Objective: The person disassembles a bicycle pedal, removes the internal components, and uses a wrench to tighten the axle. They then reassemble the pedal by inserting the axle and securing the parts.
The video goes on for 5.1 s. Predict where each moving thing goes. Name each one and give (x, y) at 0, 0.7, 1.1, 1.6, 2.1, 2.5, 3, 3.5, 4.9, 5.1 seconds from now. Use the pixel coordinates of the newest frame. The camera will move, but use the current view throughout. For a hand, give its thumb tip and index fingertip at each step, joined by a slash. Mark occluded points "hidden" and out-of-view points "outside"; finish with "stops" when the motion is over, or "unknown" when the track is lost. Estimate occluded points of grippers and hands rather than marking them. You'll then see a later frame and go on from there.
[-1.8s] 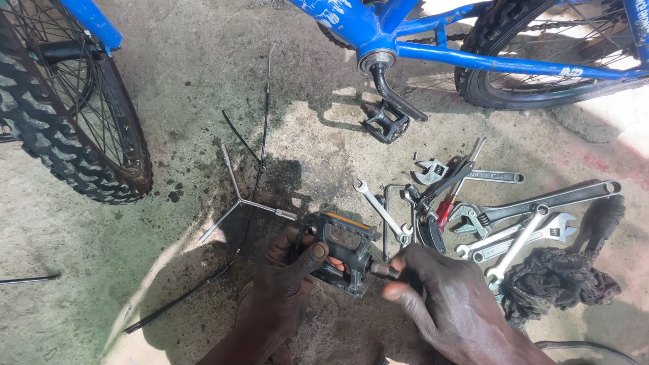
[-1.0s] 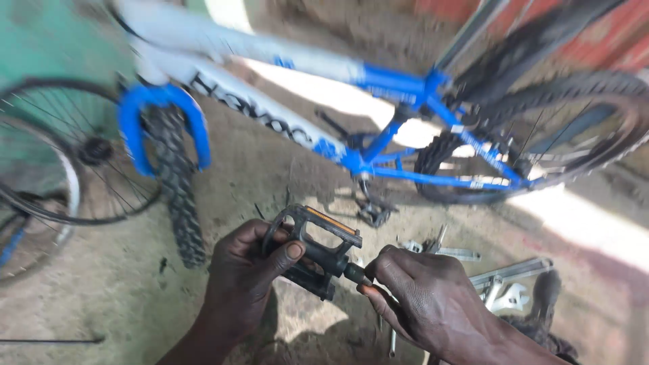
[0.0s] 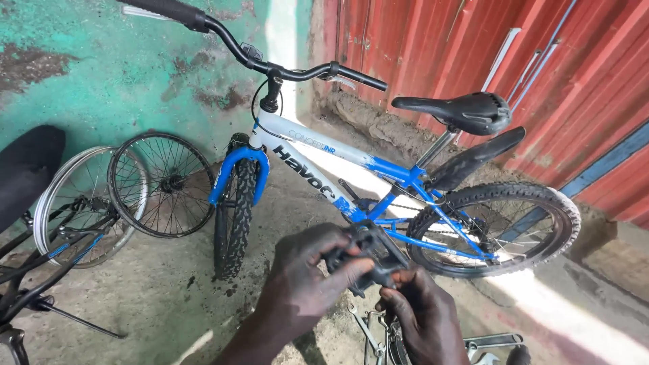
black bicycle pedal with orange reflector: (367, 255) (398, 259) (396, 265) (397, 264) (398, 269) (399, 272) (404, 270) (397, 265) stops
left hand: (368, 264)/(353, 260) (396, 280)/(387, 252) (394, 286)/(385, 263) (395, 288)/(385, 268) (398, 287)/(388, 270) (398, 289)/(390, 274) (402, 289)/(396, 274) (394, 279)/(388, 265) (399, 281)/(397, 262) (397, 280)/(392, 260)
right hand: (385, 295)/(388, 290) (404, 289)/(405, 285) (402, 295)/(406, 290) (403, 300)/(409, 293) (402, 305)/(407, 294) (403, 304)/(400, 286) (422, 293)/(401, 311) (404, 300)/(396, 281) (406, 307)/(396, 288) (408, 302)/(391, 293)

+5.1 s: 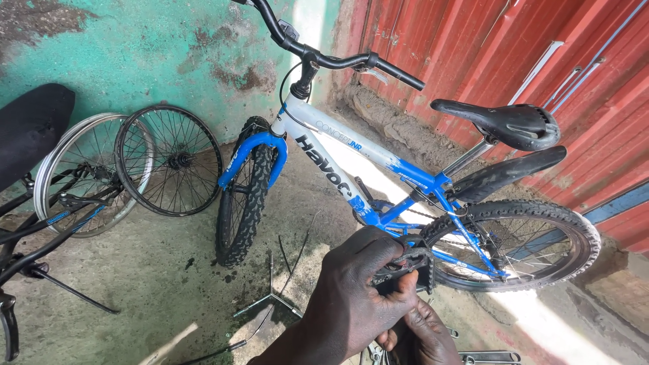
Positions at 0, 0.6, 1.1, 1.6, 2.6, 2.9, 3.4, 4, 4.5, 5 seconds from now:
black bicycle pedal with orange reflector: (404, 269) (380, 244) (372, 244) (374, 245) (372, 241) (372, 241) (370, 248) (394, 258) (398, 262) (378, 247)
left hand: (405, 285)/(401, 264) (386, 256)/(379, 245) (372, 236)/(359, 228) (369, 232)/(355, 231) (368, 231)/(355, 229) (372, 230)/(360, 228) (369, 236)/(359, 232) (405, 269)/(401, 257) (409, 271)/(402, 264) (382, 243)/(371, 237)
right hand: (408, 309)/(390, 299) (404, 290)/(384, 303) (396, 291)/(394, 296) (399, 291)/(405, 293) (402, 289)/(407, 285) (408, 283)/(405, 298) (397, 294)/(402, 290) (404, 293)/(392, 287) (418, 289)/(398, 304) (403, 287)/(399, 290)

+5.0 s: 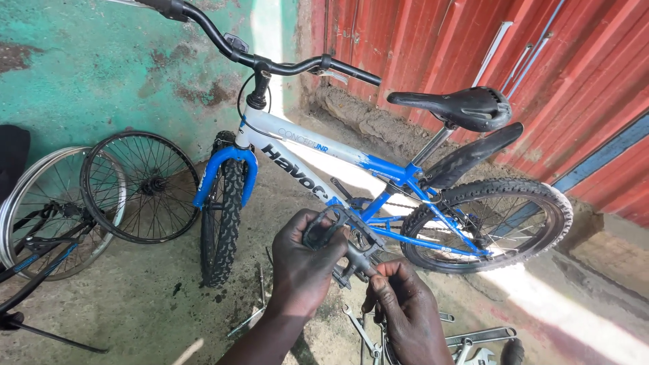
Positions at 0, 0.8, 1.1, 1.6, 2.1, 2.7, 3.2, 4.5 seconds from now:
black bicycle pedal with orange reflector: (343, 242) (345, 243) (346, 244) (349, 246) (350, 246) (350, 245) (354, 243) (405, 323)
left hand: (346, 238)/(332, 234) (348, 236)/(336, 236) (349, 240)/(335, 234) (353, 245)/(342, 238) (352, 244)/(343, 239) (352, 241)/(342, 238) (360, 243)/(333, 210) (411, 284)/(419, 297)
right hand: (372, 278)/(370, 282) (373, 278)/(369, 287) (372, 279)/(370, 288) (383, 278)/(370, 293) (388, 275)/(370, 300) (390, 273)/(370, 302) (395, 272)/(370, 286) (477, 337)/(477, 328)

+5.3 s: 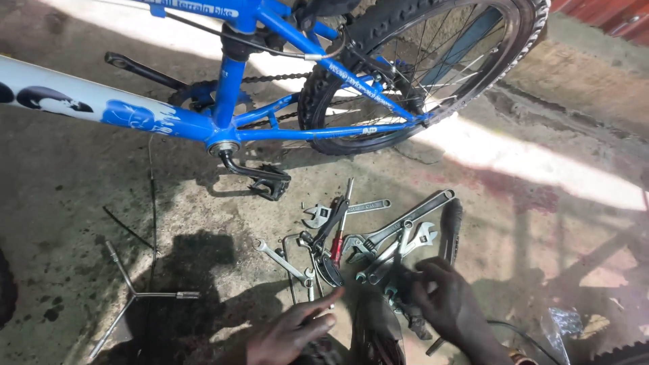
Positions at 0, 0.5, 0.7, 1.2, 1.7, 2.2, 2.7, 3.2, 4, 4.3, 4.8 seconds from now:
black bicycle pedal with orange reflector: (316, 352) (342, 349) (343, 355) (200, 324) (146, 341) outside outside outside outside (199, 344) (212, 344)
dark crumpled rag: (408, 289) (351, 295) (360, 292) (410, 258) stops
silver combination wrench: (284, 263) (284, 263) (284, 263) (284, 263) (284, 263) (284, 263) (284, 263) (256, 268) (191, 305) stops
left hand: (330, 316)/(340, 292) (335, 296)/(359, 285) (340, 310)/(364, 297) (159, 310)/(195, 301) (88, 340)/(121, 319) outside outside/(115, 364) outside outside/(153, 349) (202, 358)/(204, 334) (210, 357)/(213, 323)
right hand: (416, 288)/(417, 277) (355, 277)/(356, 285) (372, 265)/(374, 271) (426, 268)/(422, 260) (356, 243)/(348, 241) (324, 161)/(313, 167) (274, 263)/(273, 257) (266, 289)/(266, 267) (241, 335)/(239, 332) (252, 361)/(245, 351) (251, 354)/(251, 361)

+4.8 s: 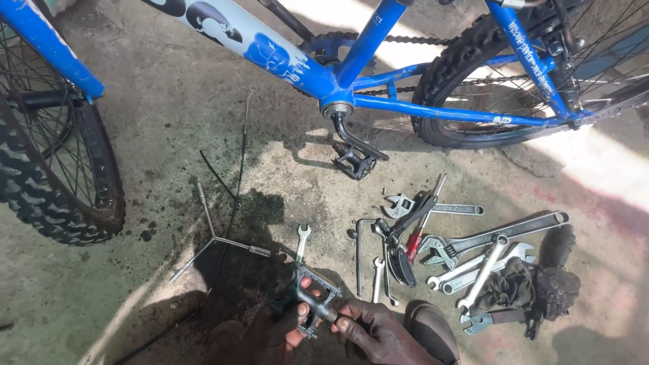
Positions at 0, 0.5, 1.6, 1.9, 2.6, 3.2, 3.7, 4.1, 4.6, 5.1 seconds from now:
black bicycle pedal with orange reflector: (306, 301) (290, 290) (260, 314) (266, 318) (256, 308) (204, 296) (248, 299) (252, 304) (267, 300) (277, 303)
dark crumpled rag: (527, 291) (527, 291) (527, 291) (527, 291) (527, 291) (527, 291) (527, 291) (514, 284) (527, 285) (529, 287)
left hand: (302, 313)/(308, 282) (296, 311)/(293, 292) (266, 326)/(269, 314) (271, 333)/(269, 308) (263, 319)/(257, 292) (216, 306)/(199, 289) (256, 312)/(246, 287) (260, 317)/(251, 293) (275, 314)/(270, 288) (282, 320)/(278, 292)
right hand: (341, 325)/(339, 332) (343, 333)/(350, 337) (395, 298)/(400, 300) (409, 291)/(427, 287) (401, 285)/(413, 279) (436, 267)/(435, 266) (434, 249)/(441, 248) (515, 270)/(514, 263) (485, 289)/(477, 289) (497, 289)/(498, 295)

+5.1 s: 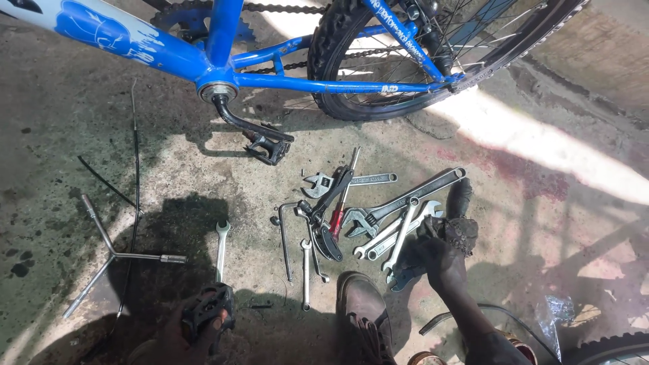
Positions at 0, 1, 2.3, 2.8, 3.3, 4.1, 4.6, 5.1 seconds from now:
black bicycle pedal with orange reflector: (207, 312) (216, 321) (211, 338) (214, 337) (219, 335) (222, 327) (218, 318) (203, 331)
small silver washer: hidden (323, 302) (285, 309) (267, 324) (266, 329) (271, 359) (247, 347) (243, 345)
left hand: (215, 328)/(207, 300) (225, 342)/(223, 305) (225, 363)/(217, 316) (224, 362)/(219, 316) (229, 358)/(222, 312) (232, 350)/(225, 307) (224, 339)/(217, 289) (207, 345)/(196, 300)
right hand: (418, 250)/(421, 255) (331, 303)/(335, 299) (292, 311)/(286, 297) (275, 341)/(265, 319) (275, 344)/(264, 324) outside (255, 350)/(255, 350) (248, 359)/(251, 359)

